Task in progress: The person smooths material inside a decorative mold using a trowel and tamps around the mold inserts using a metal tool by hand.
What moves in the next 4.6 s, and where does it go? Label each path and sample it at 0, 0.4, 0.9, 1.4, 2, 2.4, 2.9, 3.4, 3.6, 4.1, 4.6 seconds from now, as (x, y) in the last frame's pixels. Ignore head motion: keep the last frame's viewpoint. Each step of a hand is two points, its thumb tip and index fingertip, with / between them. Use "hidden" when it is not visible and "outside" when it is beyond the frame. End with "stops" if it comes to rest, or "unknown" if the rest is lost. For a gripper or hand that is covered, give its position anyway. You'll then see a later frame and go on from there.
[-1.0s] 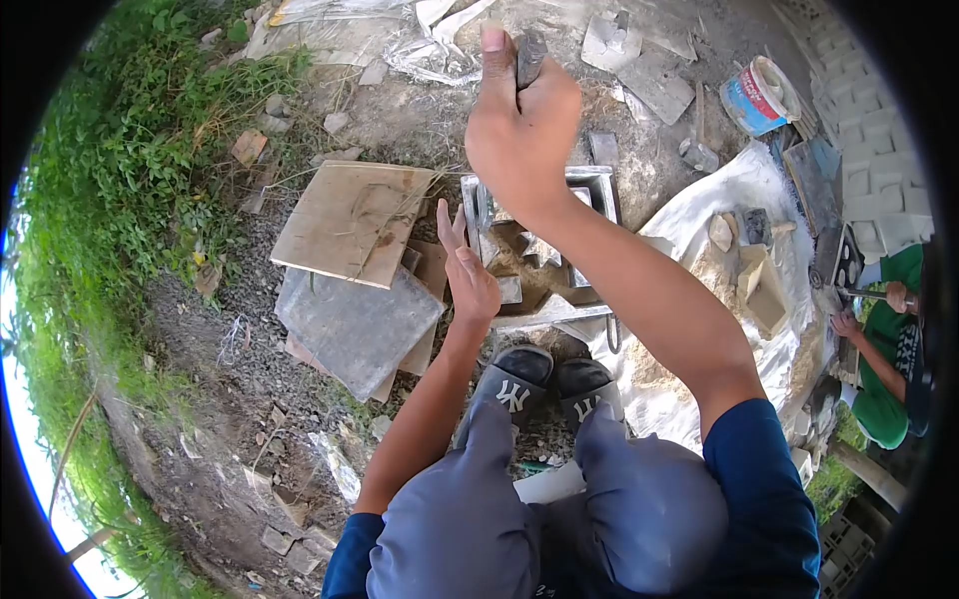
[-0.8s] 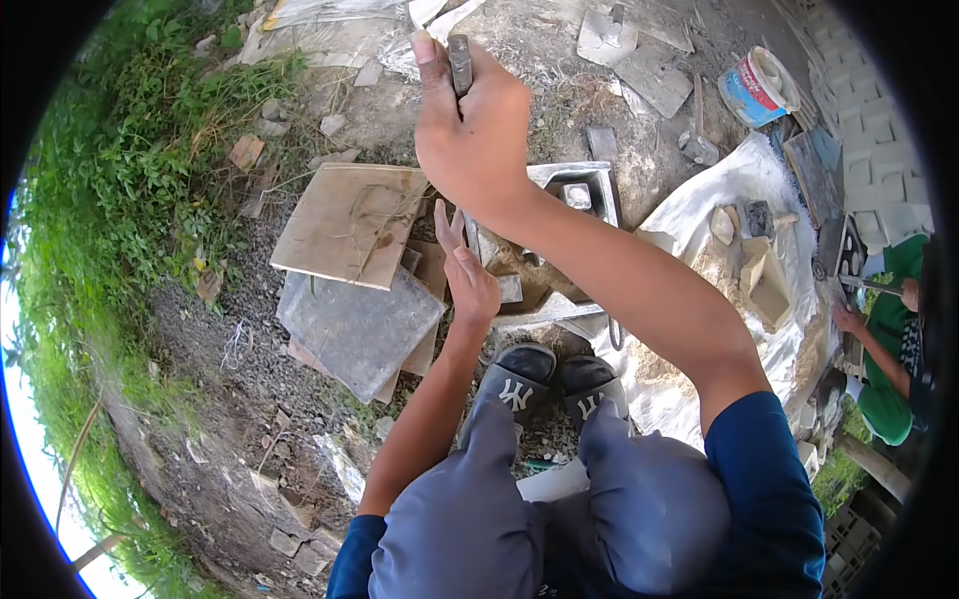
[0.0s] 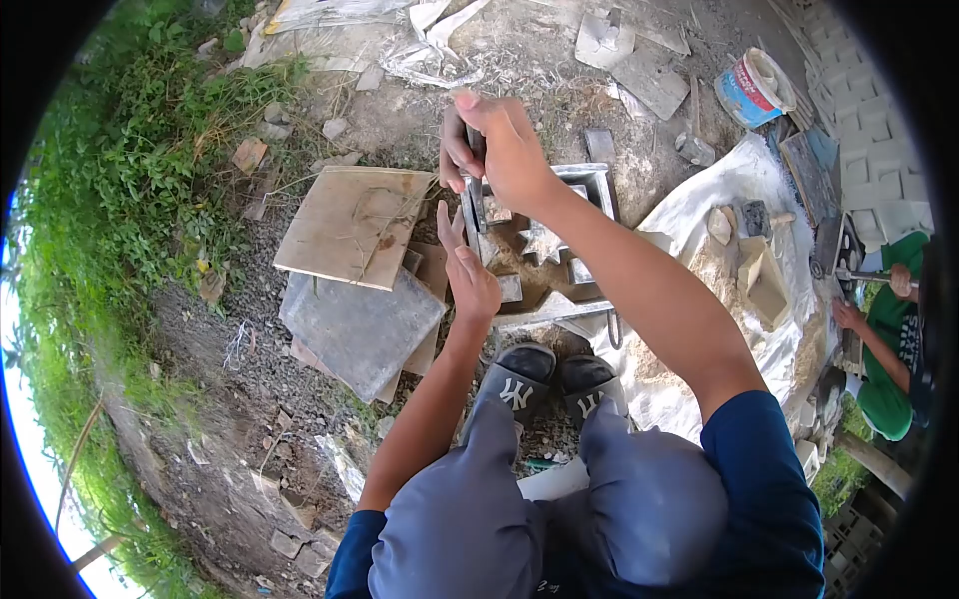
dark metal tamping bar: (475, 183) (483, 211) hidden hidden hidden (501, 209) hidden hidden hidden hidden hidden
right hand: (451, 98)/(473, 160) (438, 91)/(462, 157) (439, 93)/(458, 157) (383, 99)/(430, 172) (382, 102)/(439, 173) (469, 75)/(479, 153) (383, 96)/(423, 163) (392, 88)/(425, 159) (431, 81)/(452, 151) (437, 107)/(465, 169) (451, 80)/(466, 150)

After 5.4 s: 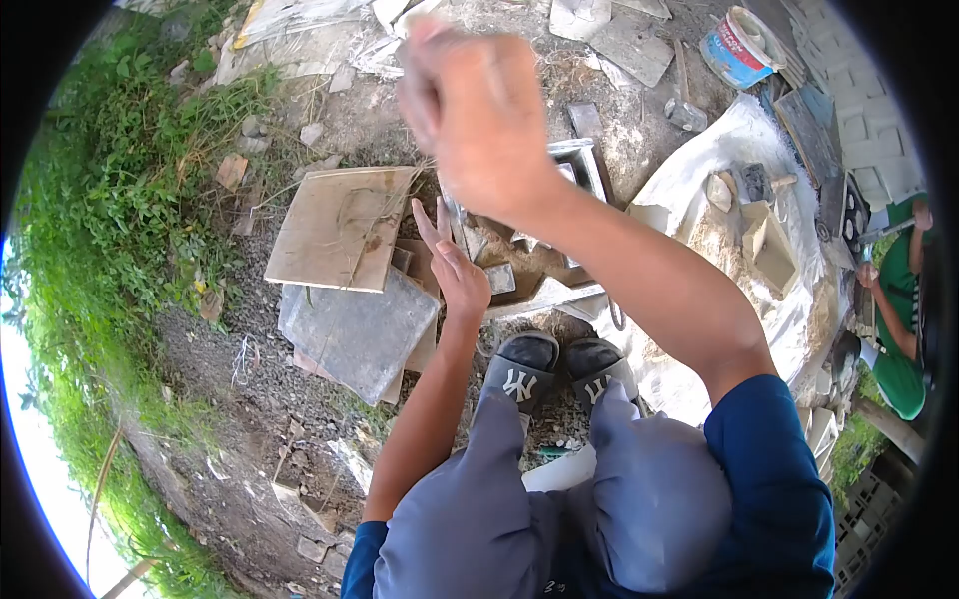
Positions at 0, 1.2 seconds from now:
right hand: (408, 47)/(439, 128) (423, 62)/(461, 128)

